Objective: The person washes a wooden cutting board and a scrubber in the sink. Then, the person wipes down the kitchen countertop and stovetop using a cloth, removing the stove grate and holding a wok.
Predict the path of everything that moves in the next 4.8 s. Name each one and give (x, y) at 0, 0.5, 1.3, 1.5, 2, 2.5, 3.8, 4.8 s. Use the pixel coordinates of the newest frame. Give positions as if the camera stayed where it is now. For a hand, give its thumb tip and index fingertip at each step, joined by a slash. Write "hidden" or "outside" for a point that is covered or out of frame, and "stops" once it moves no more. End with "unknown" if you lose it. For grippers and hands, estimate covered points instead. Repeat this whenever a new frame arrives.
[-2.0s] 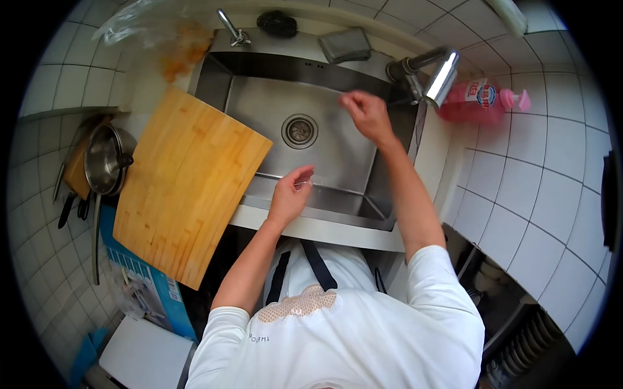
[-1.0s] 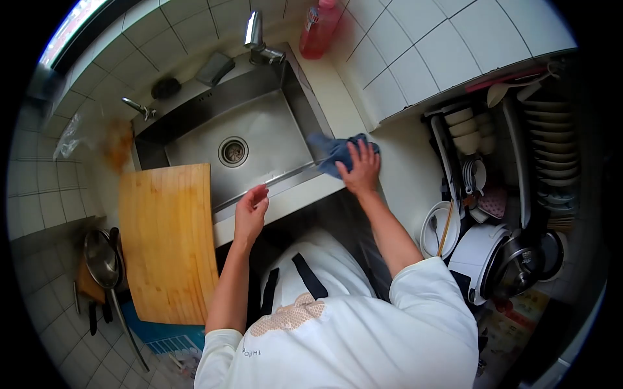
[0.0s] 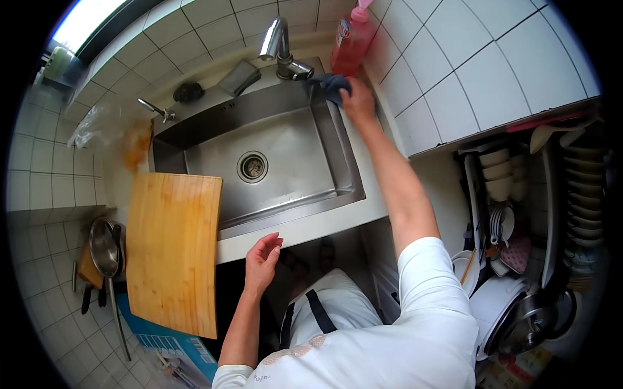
blue cloth: (333, 88) (342, 144) (345, 196) (306, 209) (272, 228) (421, 246) (465, 335) (425, 353)
left hand: (278, 248)/(278, 235) (293, 257)/(293, 245) (334, 256)/(334, 241) (326, 259)/(326, 245) (270, 292)/(269, 279) (320, 306)/(323, 294) (383, 369)/(386, 363) (427, 366)/(434, 360)
right hand: (335, 93)/(340, 82) (349, 161)/(351, 145) (342, 212)/(344, 198) (308, 226)/(304, 212) (284, 241)/(272, 237) (412, 264)/(421, 252) (458, 341)/(466, 339) (420, 366)/(428, 361)

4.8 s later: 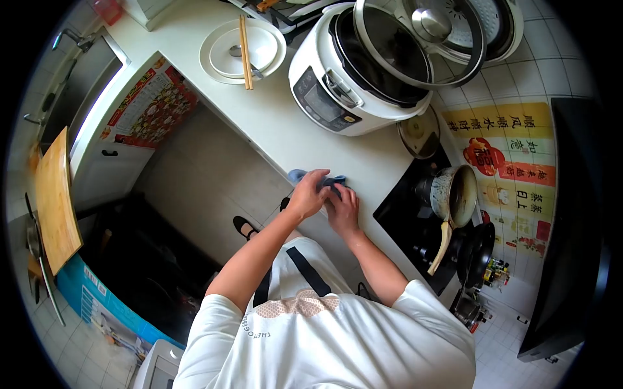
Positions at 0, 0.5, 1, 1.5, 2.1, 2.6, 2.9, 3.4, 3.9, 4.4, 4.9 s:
blue cloth: (327, 181) (278, 141) (360, 184) stops
saucepan with cream handle: (454, 195) (454, 195) (454, 195) (456, 196) (471, 202) (221, 128) (112, 88) (113, 48) (117, 49) stops
left hand: (323, 187)/(326, 173) (284, 179)/(280, 163) (298, 185)/(298, 172) (291, 204)/(293, 193) (290, 223)/(293, 214) (219, 240)/(221, 229) (181, 253)/(179, 244) (147, 228)/(145, 219) (143, 225)/(141, 217) (147, 234)/(145, 225) (192, 228)/(193, 219)
right hand: (328, 201)/(327, 184) (287, 159)/(283, 139) (379, 199)/(392, 177) (450, 241)/(439, 240) (448, 274)/(446, 272) (288, 284)/(287, 268) (129, 162)/(139, 156) (114, 82)/(119, 79) (117, 79)/(122, 78) (166, 117)/(169, 118) (348, 194)/(366, 177)

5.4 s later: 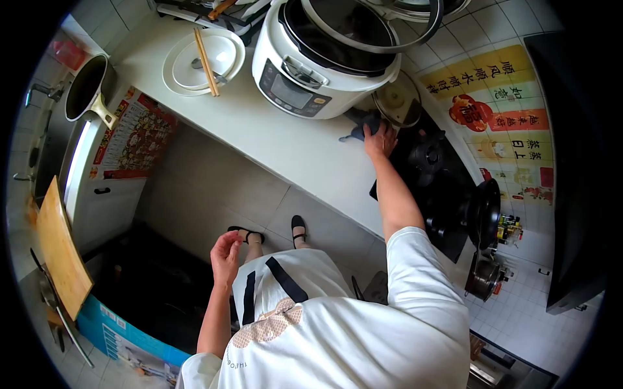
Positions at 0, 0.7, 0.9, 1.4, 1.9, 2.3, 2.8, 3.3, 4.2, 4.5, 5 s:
blue cloth: (364, 124) (369, 186) (373, 186) (379, 141) (405, 199) (409, 188) (426, 190) (424, 189) (435, 140) (434, 138) (459, 161)
left hand: (238, 241)/(237, 233) (298, 237)/(298, 230) (308, 232)/(308, 225) (317, 252)/(317, 246) (316, 252)/(317, 243) (341, 239)/(342, 231) (375, 215)/(378, 204) (378, 201)/(381, 190) (380, 197)/(383, 186) stops
right hand: (364, 129)/(381, 123) (377, 194)/(386, 181) (380, 193)/(388, 177) (387, 150)/(396, 141) (412, 207)/(422, 201) (421, 196)/(431, 190) (437, 199)/(446, 194) (435, 200)/(444, 192) (442, 145)/(446, 137) (442, 146)/(444, 138) (463, 168)/(468, 168)

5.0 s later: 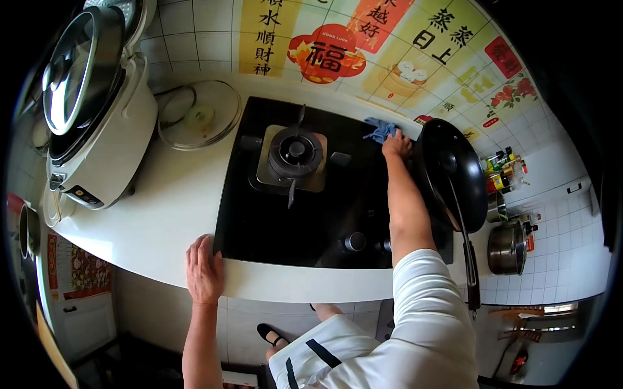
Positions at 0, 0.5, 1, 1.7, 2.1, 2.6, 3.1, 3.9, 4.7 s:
blue cloth: (383, 130) (360, 170) (374, 118) (306, 253) (256, 282) (267, 295) (286, 302) (235, 213) (229, 169)
left hand: (216, 254)/(208, 238) (218, 256)/(210, 240) (214, 254)/(208, 240) (243, 270)/(226, 250) (237, 289)/(232, 285) (214, 291)/(239, 276) (249, 307)/(256, 294) (253, 328)/(254, 327) (248, 336)/(249, 333)
right hand: (387, 135)/(396, 130) (363, 172)/(368, 159) (391, 109)/(379, 105) (397, 220)/(302, 197) (272, 285)/(266, 254) (300, 270)/(274, 267) (310, 280)/(293, 271) (231, 230)/(227, 202) (213, 186)/(224, 167)

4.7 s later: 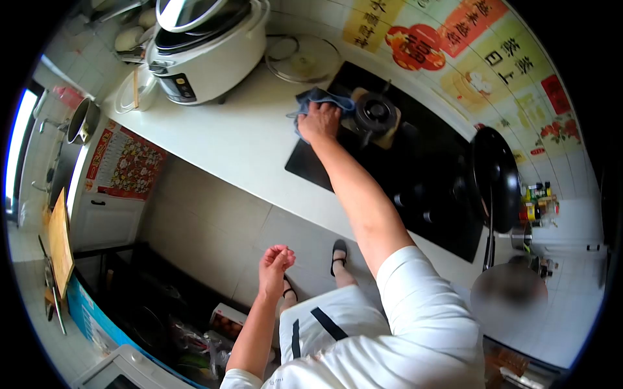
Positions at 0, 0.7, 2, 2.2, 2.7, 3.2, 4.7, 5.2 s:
blue cloth: (319, 107) (363, 173) (392, 160) (396, 159) (404, 148) (412, 124) (364, 77) (352, 79)
black stove grate: (375, 116) (375, 116) (377, 109) (380, 109) (392, 98) (395, 122) (279, 203) (252, 223)
left hand: (286, 249)/(287, 247) (357, 165)/(349, 155) (368, 104)/(358, 102) (369, 105)/(359, 104) (373, 106)/(364, 111) (359, 154)/(359, 166) (277, 262)/(285, 265) (254, 282)/(261, 282)
right hand: (302, 115)/(315, 104) (338, 196)/(347, 177) (391, 169)/(395, 154) (394, 164)/(398, 149) (405, 154)/(405, 139) (412, 130)/(409, 114) (378, 86)/(364, 82) (363, 84)/(352, 80)

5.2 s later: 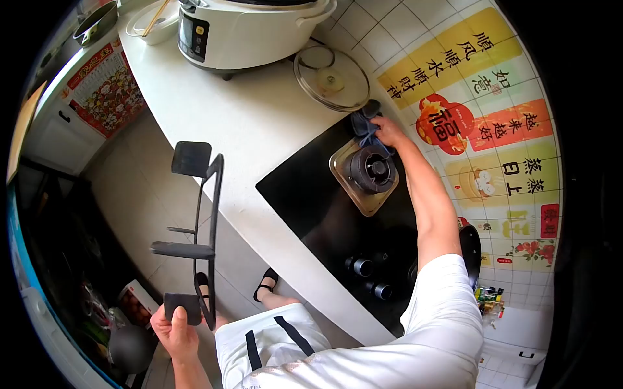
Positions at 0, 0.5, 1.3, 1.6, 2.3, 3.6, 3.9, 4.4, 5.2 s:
blue cloth: (367, 123) (316, 140) (342, 212) (390, 221) (292, 213) (366, 264) (352, 287) (348, 293) (347, 294)
black stove grate: (198, 240) (171, 240) (161, 236) (171, 234) (157, 233) (351, 200) (390, 173) (374, 170) (366, 176)
left hand: (178, 308)/(186, 310) (152, 309)/(161, 306) (134, 308)/(141, 307) (138, 301)/(146, 302) (126, 302)/(135, 302) (299, 234)/(290, 243) (361, 190)/(347, 192) (362, 181)/(351, 181) (350, 201)/(342, 202)
right hand: (375, 133)/(366, 124) (336, 156)/(315, 150) (356, 234)/(339, 220) (393, 236)/(388, 217) (316, 228)/(300, 212) (373, 274)/(376, 255) (361, 300)/(365, 282) (357, 308)/(361, 292) (356, 308)/(361, 292)

